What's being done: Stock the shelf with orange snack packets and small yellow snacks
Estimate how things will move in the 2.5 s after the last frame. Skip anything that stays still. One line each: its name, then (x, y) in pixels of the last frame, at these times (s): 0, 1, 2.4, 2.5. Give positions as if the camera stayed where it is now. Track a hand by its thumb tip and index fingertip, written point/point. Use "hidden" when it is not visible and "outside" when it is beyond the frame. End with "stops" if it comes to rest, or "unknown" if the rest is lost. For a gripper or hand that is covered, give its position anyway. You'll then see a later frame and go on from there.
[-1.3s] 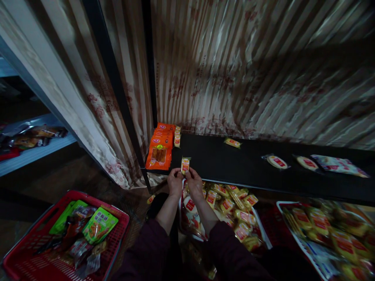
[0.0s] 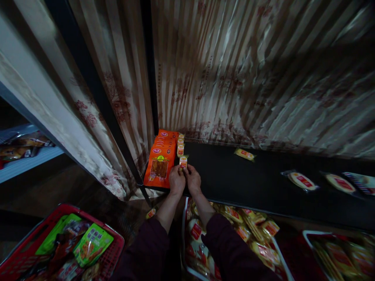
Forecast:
small yellow snack packet with red label: (183, 162) (181, 153) stops
left hand: (180, 171)/(183, 166) (182, 163)/(184, 160) (183, 164)/(183, 159) (183, 166)/(184, 160)

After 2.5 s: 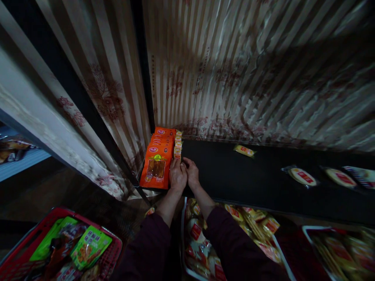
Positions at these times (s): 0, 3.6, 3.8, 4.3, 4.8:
small yellow snack packet with red label: (177, 154) (178, 170) stops
left hand: (181, 165)/(182, 159) (208, 243)/(206, 228) unknown
right hand: (183, 164)/(182, 159) (212, 246)/(206, 230) (212, 249)/(207, 230) (212, 249)/(209, 229) (212, 248)/(210, 228)

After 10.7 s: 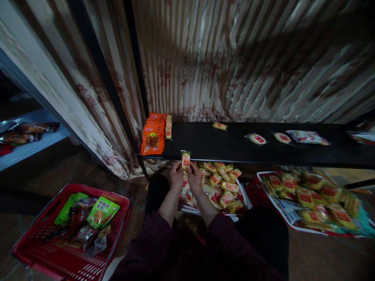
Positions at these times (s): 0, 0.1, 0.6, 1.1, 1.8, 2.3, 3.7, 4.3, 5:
small yellow snack packet with red label: (186, 160) (185, 158) (179, 149) (174, 143) (171, 137) stops
left hand: (182, 169)/(182, 161) (181, 167)/(181, 159) (175, 157)/(176, 151) (171, 150)/(172, 145) (170, 145)/(171, 140) (169, 143)/(171, 138) stops
right hand: (188, 166)/(187, 161) (187, 164)/(186, 160) (182, 154)/(181, 151) (176, 147)/(176, 144) (173, 143)/(173, 140) stops

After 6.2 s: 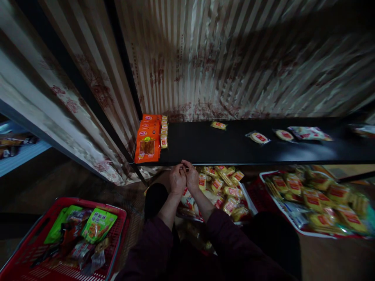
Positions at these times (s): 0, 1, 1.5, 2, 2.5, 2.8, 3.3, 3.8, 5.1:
small yellow snack packet with red label: hidden (200, 183) (196, 180) (195, 182) (194, 185) (194, 185) (195, 187) (193, 185) (192, 191)
left hand: (180, 170)/(185, 166) (198, 189)/(203, 184) (195, 190)/(197, 184) (195, 192)/(195, 183) (194, 193)/(194, 183) (194, 192)/(193, 183) (196, 190)/(194, 188) (196, 190)/(191, 185) unknown
right hand: (183, 167)/(181, 162) (203, 186)/(199, 180) (199, 186)/(197, 179) (199, 189)/(197, 179) (198, 192)/(198, 181) (198, 192)/(198, 181) (200, 192)/(199, 182) (199, 193)/(197, 183) (199, 193)/(194, 187)

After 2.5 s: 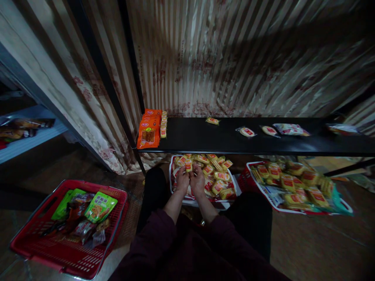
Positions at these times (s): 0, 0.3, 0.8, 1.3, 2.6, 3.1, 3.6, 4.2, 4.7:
small yellow snack packet with red label: (189, 167) (189, 167) (189, 167) (187, 166) (186, 170) (185, 171) (186, 169) (186, 164) (184, 158)
right hand: (192, 172)/(192, 164) (191, 172)/(192, 163) (193, 171)/(192, 164) (192, 171)/(191, 164) (192, 171)/(188, 167) (188, 172)/(186, 167) (190, 173)/(188, 167) (187, 168)/(186, 166) (187, 163)/(187, 159)

